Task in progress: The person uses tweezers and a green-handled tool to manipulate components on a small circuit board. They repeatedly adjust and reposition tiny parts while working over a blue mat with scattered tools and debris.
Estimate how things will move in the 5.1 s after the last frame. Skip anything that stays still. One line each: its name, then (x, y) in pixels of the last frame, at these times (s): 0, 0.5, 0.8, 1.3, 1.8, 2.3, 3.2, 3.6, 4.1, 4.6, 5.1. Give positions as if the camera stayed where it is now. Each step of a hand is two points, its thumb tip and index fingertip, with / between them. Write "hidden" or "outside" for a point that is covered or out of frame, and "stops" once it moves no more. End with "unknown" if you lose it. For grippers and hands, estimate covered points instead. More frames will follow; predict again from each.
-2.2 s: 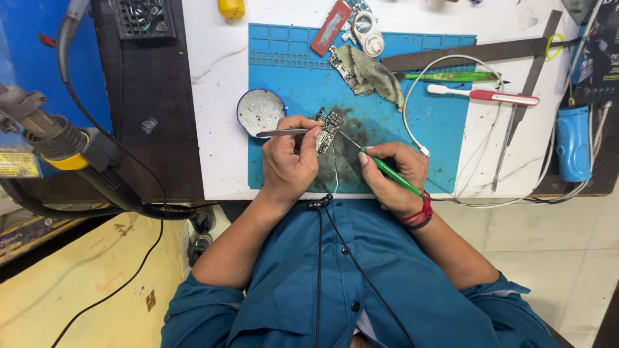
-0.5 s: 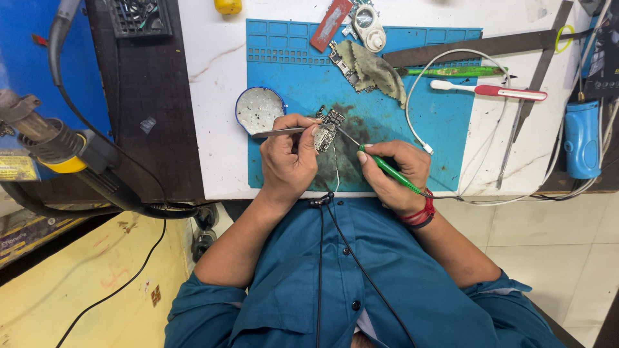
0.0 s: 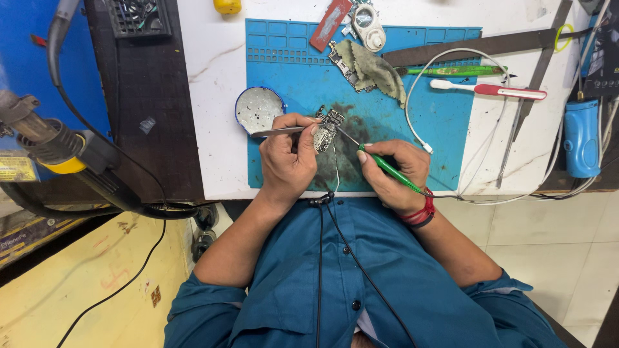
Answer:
metal tweezers: (283, 130) (283, 130) (282, 129) (282, 130) (282, 130) (281, 130) (281, 130) (281, 130) (282, 130) (280, 130) (270, 137)
green-handled soldering iron: (385, 166) (384, 165) (384, 165) (385, 165) (384, 165) (384, 165) (382, 164) (381, 164) (381, 166) (390, 164) (353, 140)
left hand: (314, 125)/(308, 120) (313, 125)/(309, 120) (312, 125)/(305, 121) (313, 125)/(307, 121) (313, 125)/(306, 121) (311, 125)/(304, 121) (312, 124)/(305, 121) (311, 125)/(304, 121) (312, 125)/(305, 122) (307, 126)/(301, 121) (291, 132)/(281, 123)
right hand: (363, 153)/(367, 149) (363, 153)/(368, 148) (363, 152)/(368, 148) (363, 153)/(367, 148) (362, 153)/(367, 147) (361, 153)/(366, 147) (359, 155)/(364, 146) (358, 155)/(363, 146) (357, 156)/(362, 146) (365, 154)/(367, 140) (345, 152)/(339, 116)

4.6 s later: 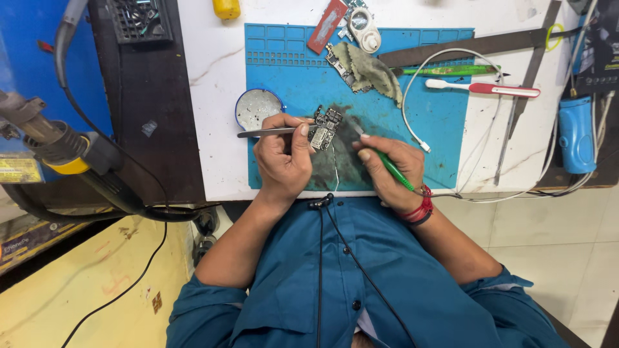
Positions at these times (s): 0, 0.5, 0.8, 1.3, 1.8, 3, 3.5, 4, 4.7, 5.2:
metal tweezers: (277, 130) (267, 137) (264, 142) (276, 136) (282, 134) stops
green-handled soldering iron: (386, 162) (348, 139) (357, 144) (383, 167) (379, 167) stops
left hand: (304, 126)/(298, 121) (287, 132)/(277, 123) (289, 135)/(279, 128) (304, 131)/(299, 128) (310, 128)/(303, 126) stops
right hand: (362, 153)/(363, 139) (341, 151)/(334, 115) (333, 146)/(342, 116) (365, 151)/(371, 146) (358, 153)/(365, 151) stops

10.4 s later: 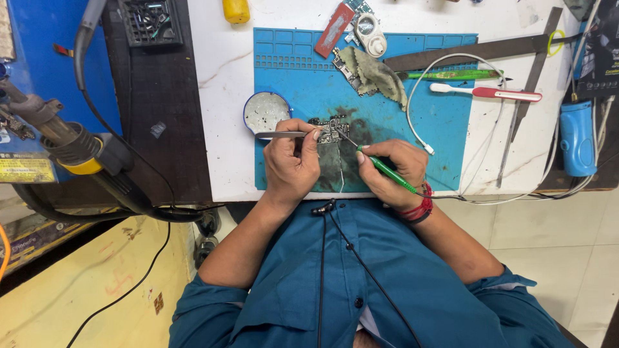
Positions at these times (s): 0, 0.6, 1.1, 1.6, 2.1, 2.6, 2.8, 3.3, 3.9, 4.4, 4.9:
green-handled soldering iron: (382, 167) (382, 167) (382, 167) (383, 168) (357, 142) (365, 145) (383, 134) (404, 147) stops
right hand: (361, 154)/(365, 150) (362, 155)/(366, 151) (361, 155)/(365, 151) (364, 155)/(367, 149) (348, 149)/(344, 116) (339, 140)/(353, 113) (369, 135)/(381, 110) (381, 137)/(386, 134) (376, 138)/(382, 138) stops

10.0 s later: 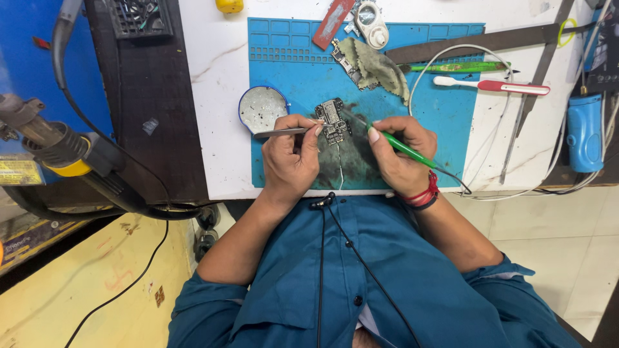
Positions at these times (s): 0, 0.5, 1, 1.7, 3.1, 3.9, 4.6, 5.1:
small circuit board: (332, 121) (337, 122) (332, 133) (331, 131) (331, 133) (329, 140) (324, 138) (338, 126)
metal tweezers: (287, 131) (278, 132) (281, 129) (283, 130) (280, 128) (268, 133) (268, 135) (280, 133)
green-handled soldering iron: (396, 143) (366, 133) (374, 145) (388, 159) (398, 154) (415, 186) (362, 147) (378, 136)
left hand: (318, 126)/(311, 122) (309, 127)/(300, 118) (310, 128)/(305, 119) (311, 124)/(308, 118) (307, 124)/(302, 118) (294, 127)/(287, 117) (290, 131)/(283, 120) (307, 131)/(301, 124)
right hand: (372, 129)/(376, 124) (331, 142)/(353, 105) (347, 148)/(365, 112) (364, 144)/(372, 140) (378, 133)/(379, 136) (396, 179)/(396, 172) (342, 156)/(341, 123) (360, 132)/(356, 109)

